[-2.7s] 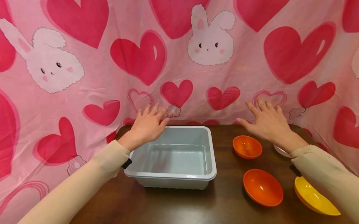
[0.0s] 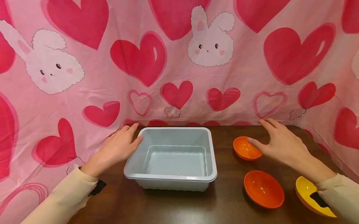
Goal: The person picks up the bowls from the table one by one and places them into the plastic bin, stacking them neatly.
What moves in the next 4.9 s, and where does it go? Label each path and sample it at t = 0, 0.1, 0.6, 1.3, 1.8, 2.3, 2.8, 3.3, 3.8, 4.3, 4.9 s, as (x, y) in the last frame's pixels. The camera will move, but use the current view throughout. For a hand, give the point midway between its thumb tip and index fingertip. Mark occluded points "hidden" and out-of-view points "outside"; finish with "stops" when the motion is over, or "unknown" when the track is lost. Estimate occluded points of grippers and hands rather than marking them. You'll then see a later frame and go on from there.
left hand: (138, 131) (137, 132) (133, 141) (133, 149) (132, 155) (134, 162) stops
right hand: (254, 130) (255, 131) (257, 139) (257, 149) (258, 157) (260, 169) (261, 182) (266, 183) (265, 188) (263, 188) (267, 189)

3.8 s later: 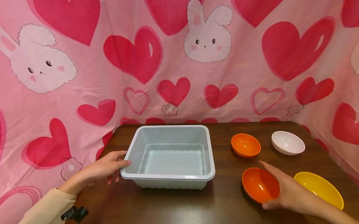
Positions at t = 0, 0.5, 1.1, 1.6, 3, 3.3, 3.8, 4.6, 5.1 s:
orange plastic bowl: (262, 186) (262, 186) (261, 184) (261, 184) (258, 179) (258, 178) (259, 172) (256, 165) (255, 162)
right hand: (263, 186) (262, 185) (265, 187) (266, 186) (264, 180) (264, 178) (264, 172) (262, 164) (261, 161)

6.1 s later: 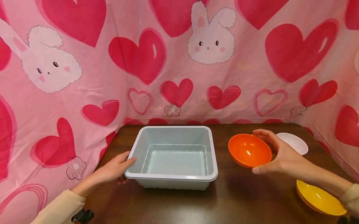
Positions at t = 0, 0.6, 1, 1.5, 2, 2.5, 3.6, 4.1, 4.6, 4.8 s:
orange plastic bowl: (250, 151) (239, 145) (234, 139) (223, 136) (214, 132) (206, 126) (188, 123) (181, 124) (174, 123) (171, 125)
right hand: (255, 150) (243, 143) (238, 137) (228, 134) (216, 130) (209, 124) (190, 120) (182, 122) (175, 121) (172, 123)

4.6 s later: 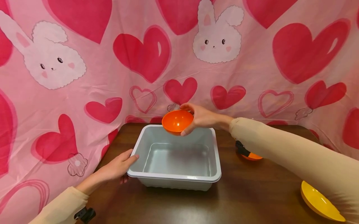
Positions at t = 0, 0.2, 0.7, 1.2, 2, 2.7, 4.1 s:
orange plastic bowl: (178, 123) (175, 124) (170, 126) (166, 127) (159, 131) (156, 137) (157, 148)
right hand: (179, 120) (176, 122) (171, 125) (167, 126) (161, 130) (158, 137) (159, 148)

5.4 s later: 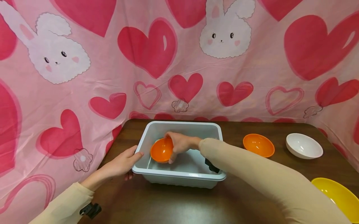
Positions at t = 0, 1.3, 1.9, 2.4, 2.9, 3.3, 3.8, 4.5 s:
right hand: (165, 151) (166, 154) (164, 155) (164, 154) (164, 154) (165, 153) (168, 146) (174, 133)

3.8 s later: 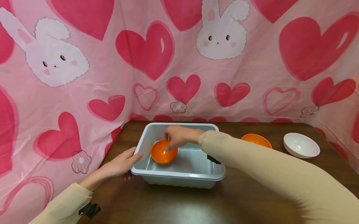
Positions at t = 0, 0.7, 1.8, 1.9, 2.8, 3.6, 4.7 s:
right hand: (166, 147) (172, 134) (200, 134) (203, 134) (229, 145) (244, 152) (258, 153)

